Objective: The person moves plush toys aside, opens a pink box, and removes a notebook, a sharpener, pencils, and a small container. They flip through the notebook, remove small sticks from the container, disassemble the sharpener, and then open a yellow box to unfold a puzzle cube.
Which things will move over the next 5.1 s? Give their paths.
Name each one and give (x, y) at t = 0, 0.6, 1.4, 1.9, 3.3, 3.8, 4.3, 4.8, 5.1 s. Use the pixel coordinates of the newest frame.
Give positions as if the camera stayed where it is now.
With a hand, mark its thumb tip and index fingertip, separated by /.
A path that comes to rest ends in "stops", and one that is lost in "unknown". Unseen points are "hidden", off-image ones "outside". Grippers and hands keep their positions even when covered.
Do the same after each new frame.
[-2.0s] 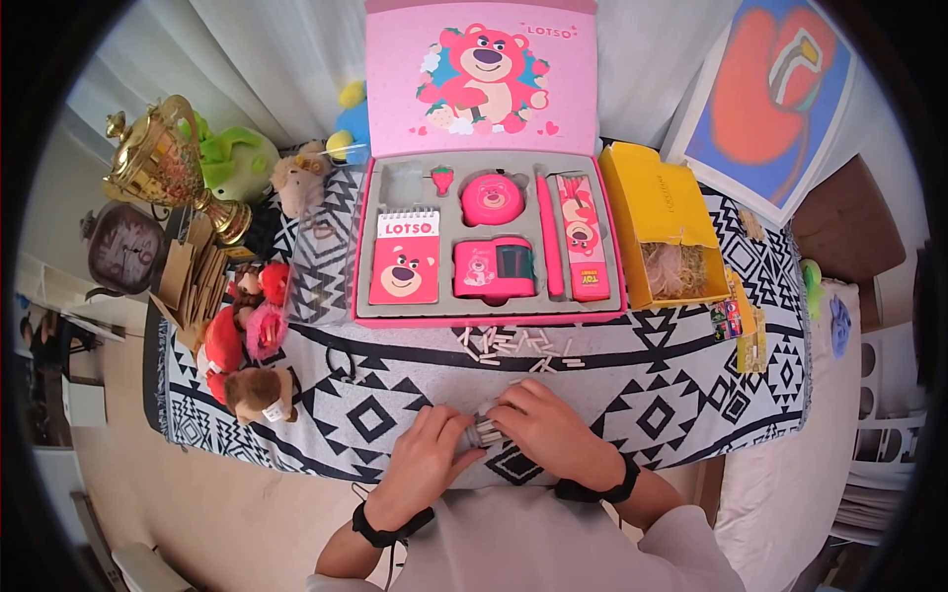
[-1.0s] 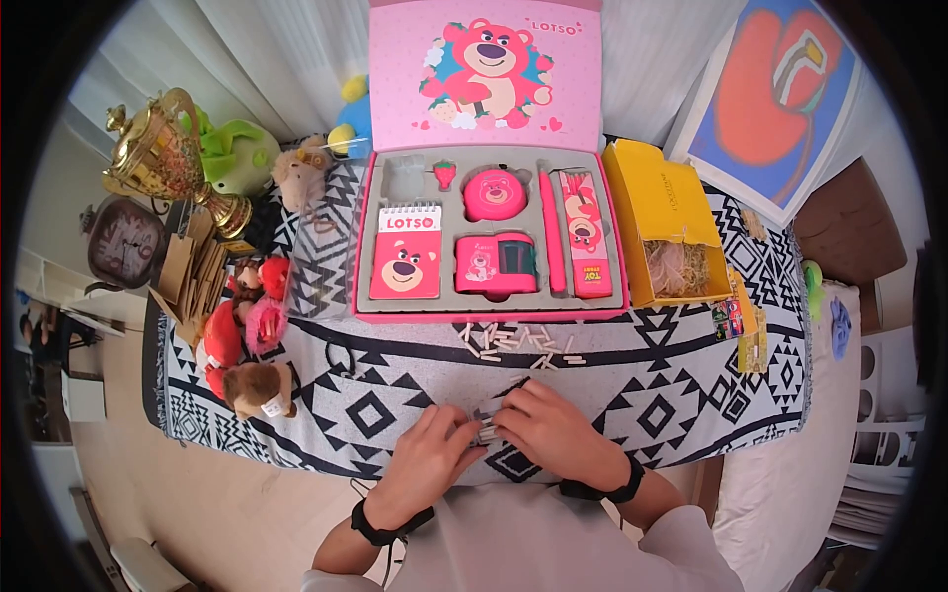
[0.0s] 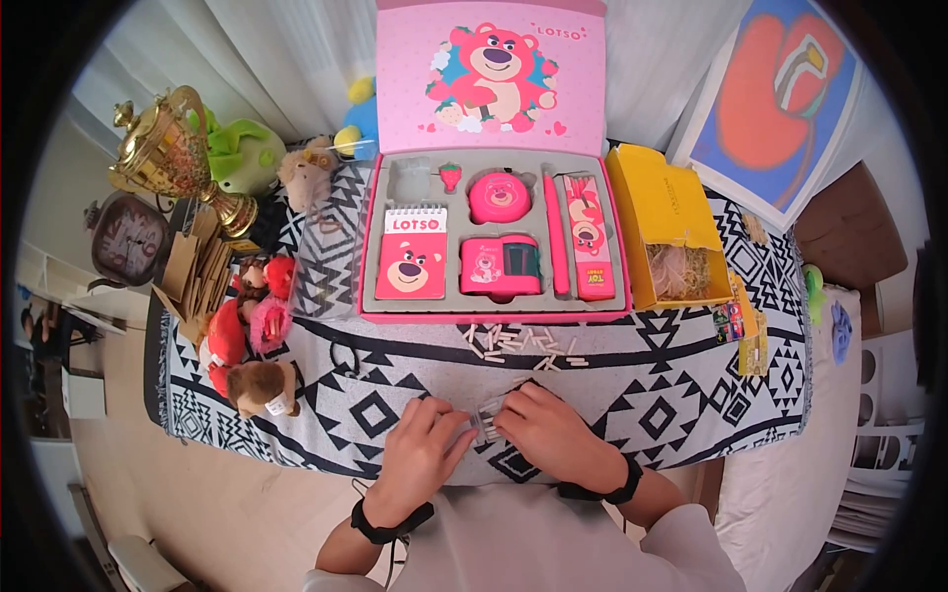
small white stick: hidden hidden hidden hidden (495, 362) (505, 383) (493, 405) hidden hidden
small white stick: hidden hidden hidden hidden (486, 356) (486, 358) (491, 357) (500, 380) (497, 382)
left hand: (469, 435)/(464, 419) (480, 450)/(473, 403) (484, 445)/(481, 397) (474, 428)/(467, 378) (473, 362)/(474, 353) (480, 367)/(476, 357) (481, 369)/(478, 360) (488, 385)/(486, 376) (489, 388)/(486, 380)
right hand: (508, 431)/(504, 425) (513, 429)/(503, 415) (505, 417)/(507, 409) (522, 401)/(526, 393) (501, 370)/(503, 353) (512, 386)/(514, 379) (509, 414)/(499, 403) (510, 395)/(508, 381) (500, 393)/(499, 373)

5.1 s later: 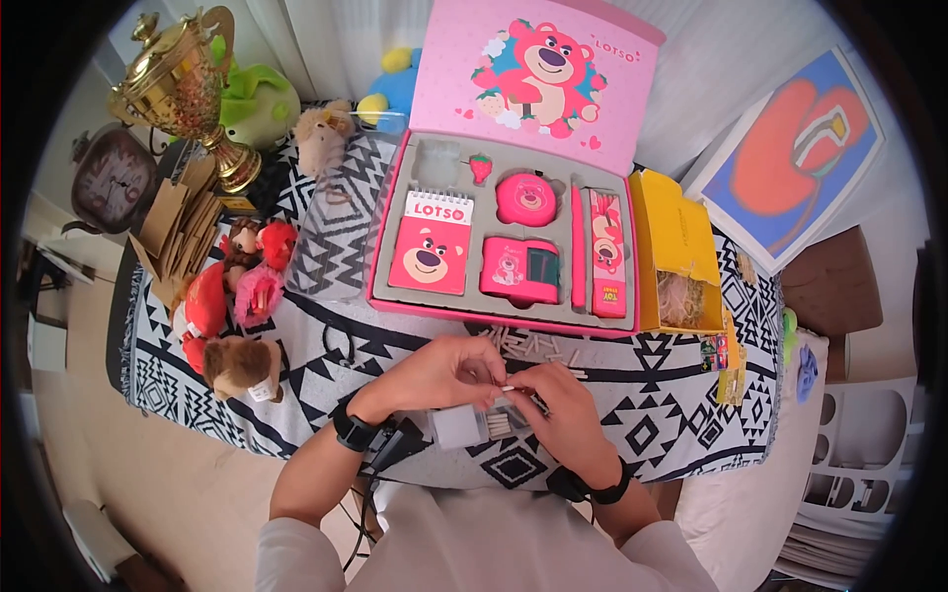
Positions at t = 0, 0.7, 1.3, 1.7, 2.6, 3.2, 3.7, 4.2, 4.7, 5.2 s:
small white stick: (508, 388) (495, 408) (496, 406) (496, 404) hidden hidden hidden hidden hidden hidden
left hand: (500, 393)/(496, 384) (495, 379)/(494, 370) (497, 381)/(495, 372) (494, 376)/(493, 368) (494, 373)/(492, 366) (491, 365)/(488, 361) stops
right hand: (509, 400)/(513, 380) (509, 414)/(505, 405) (512, 417)/(503, 402) (514, 416)/(502, 403) (506, 422)/(503, 410) (504, 423)/(504, 412) (502, 422)/(504, 410) (507, 425)/(503, 415) (578, 376)/(586, 361) (571, 375)/(581, 356)

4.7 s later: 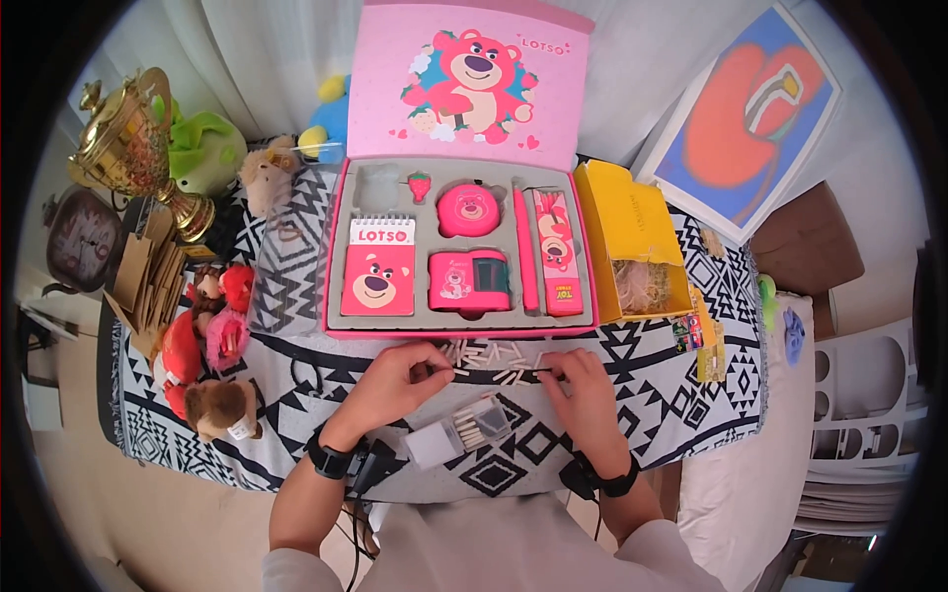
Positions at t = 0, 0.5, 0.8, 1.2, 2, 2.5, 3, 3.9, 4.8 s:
small white stick: (542, 370) (538, 367) (530, 364) (460, 415) (464, 418) (465, 417) hidden hidden hidden
right hand: (544, 378)/(549, 362) (537, 377)/(544, 358) (536, 367)/(539, 356) (492, 438)/(466, 422) (482, 432)/(468, 421) (483, 430)/(470, 421) (515, 394)/(509, 378) (480, 430)/(476, 421) (480, 432)/(474, 422)

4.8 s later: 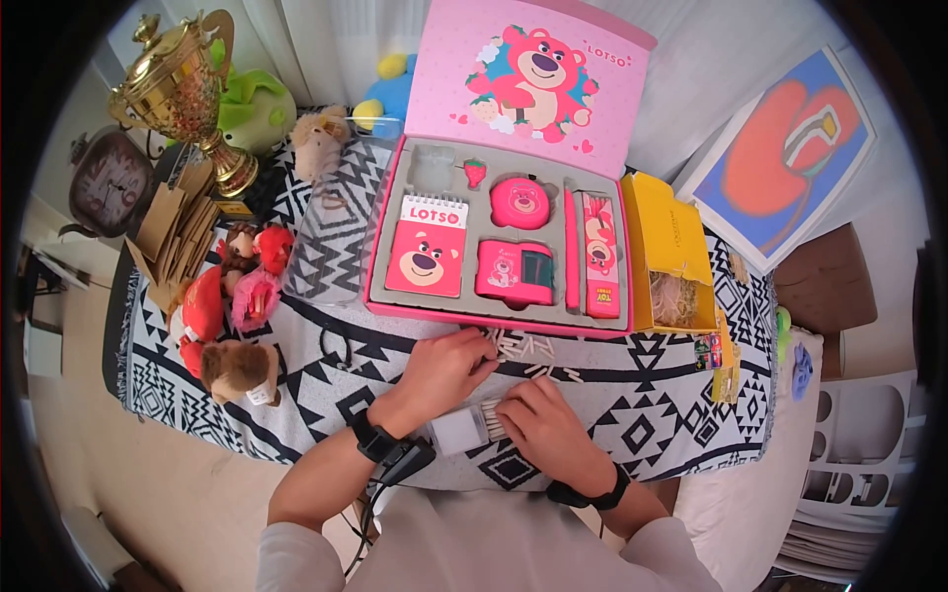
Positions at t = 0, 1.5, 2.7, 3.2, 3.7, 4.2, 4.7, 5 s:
small white stick: hidden hidden hidden (531, 374) (519, 420) (529, 424) hidden hidden
small white stick: hidden hidden hidden hidden (473, 338) (491, 364) (524, 391) (527, 393)
left hand: (493, 365)/(487, 357) (498, 377)/(496, 366) (499, 399)/(498, 388) (473, 360)/(473, 342) (464, 349)/(463, 339) (472, 370)/(474, 365) (514, 425)/(517, 423) (514, 428)/(514, 424)
right hand: (507, 423)/(503, 412) (520, 404)/(519, 388) (549, 397)/(549, 385) (540, 383)/(543, 376) (530, 427)/(532, 418) (539, 420)/(545, 413) (588, 406)/(592, 397) (594, 406)/(596, 397)

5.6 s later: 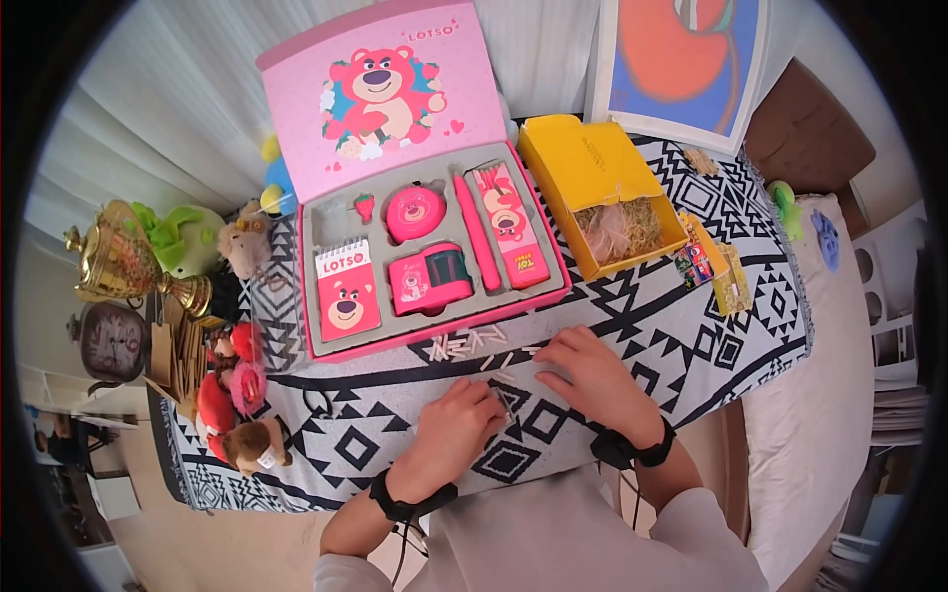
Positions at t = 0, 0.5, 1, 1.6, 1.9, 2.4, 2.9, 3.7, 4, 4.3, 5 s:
small white stick: (530, 352) (507, 373) (491, 412) hidden hidden hidden hidden hidden hidden hidden hidden
small white stick: hidden hidden hidden (534, 352) (530, 346) (494, 412) (494, 409) hidden hidden hidden hidden
small white stick: hidden hidden hidden hidden hidden hidden (431, 359) (478, 402) (492, 402) (489, 403) hidden
small white stick: hidden hidden hidden hidden hidden hidden hidden hidden (434, 372) (437, 371) (464, 389)
left hand: (499, 421)/(497, 416) (444, 373)/(439, 364) (450, 378)/(443, 369) (436, 376)/(430, 364) (436, 382)/(428, 370) (444, 371)/(428, 348) (431, 365)/(425, 359) (474, 411)/(473, 400) (433, 379)/(426, 365) (434, 385)/(425, 367) (454, 395)/(452, 387)
right hand: (543, 376)/(542, 361) (515, 383)/(519, 375) (513, 418)/(507, 411) (545, 359)/(545, 345) (544, 355)/(544, 346) (507, 415)/(503, 409) (513, 415)/(503, 405) (492, 411)/(487, 399) (503, 406)/(500, 397) (502, 407)/(497, 399) (499, 400)/(496, 390)

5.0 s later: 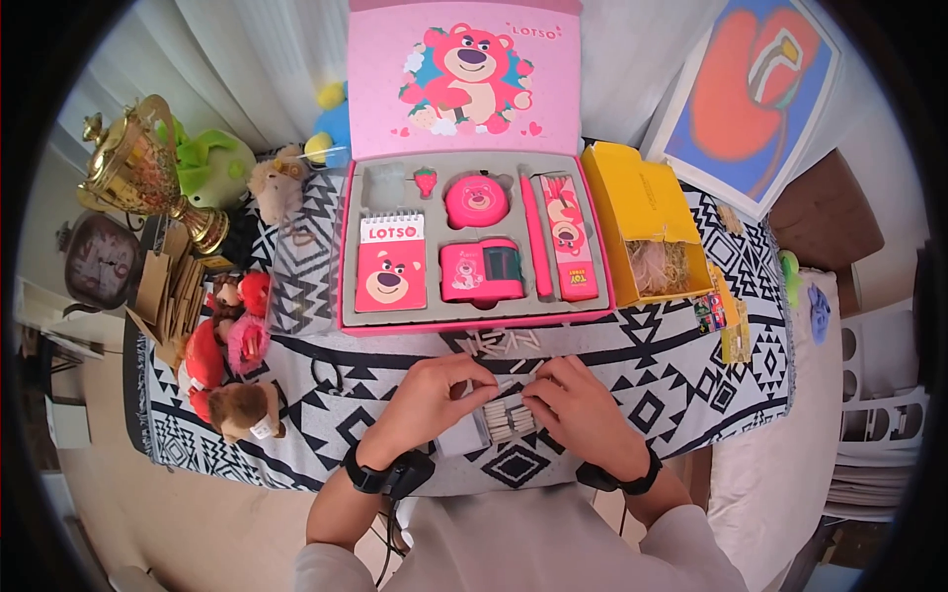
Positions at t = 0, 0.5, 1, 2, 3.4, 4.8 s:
small white stick: (501, 388) (514, 399) (515, 408) hidden hidden hidden
left hand: (490, 393)/(489, 384) (508, 409)/(507, 402) (498, 390)/(491, 383) (488, 380)/(482, 370) (482, 376)/(477, 366) (467, 358)/(467, 343)
right hand: (531, 405)/(531, 395) (528, 411)/(527, 398) (527, 414)/(524, 405) (548, 374)/(545, 360) (539, 392)/(538, 383) (524, 410)/(527, 403)

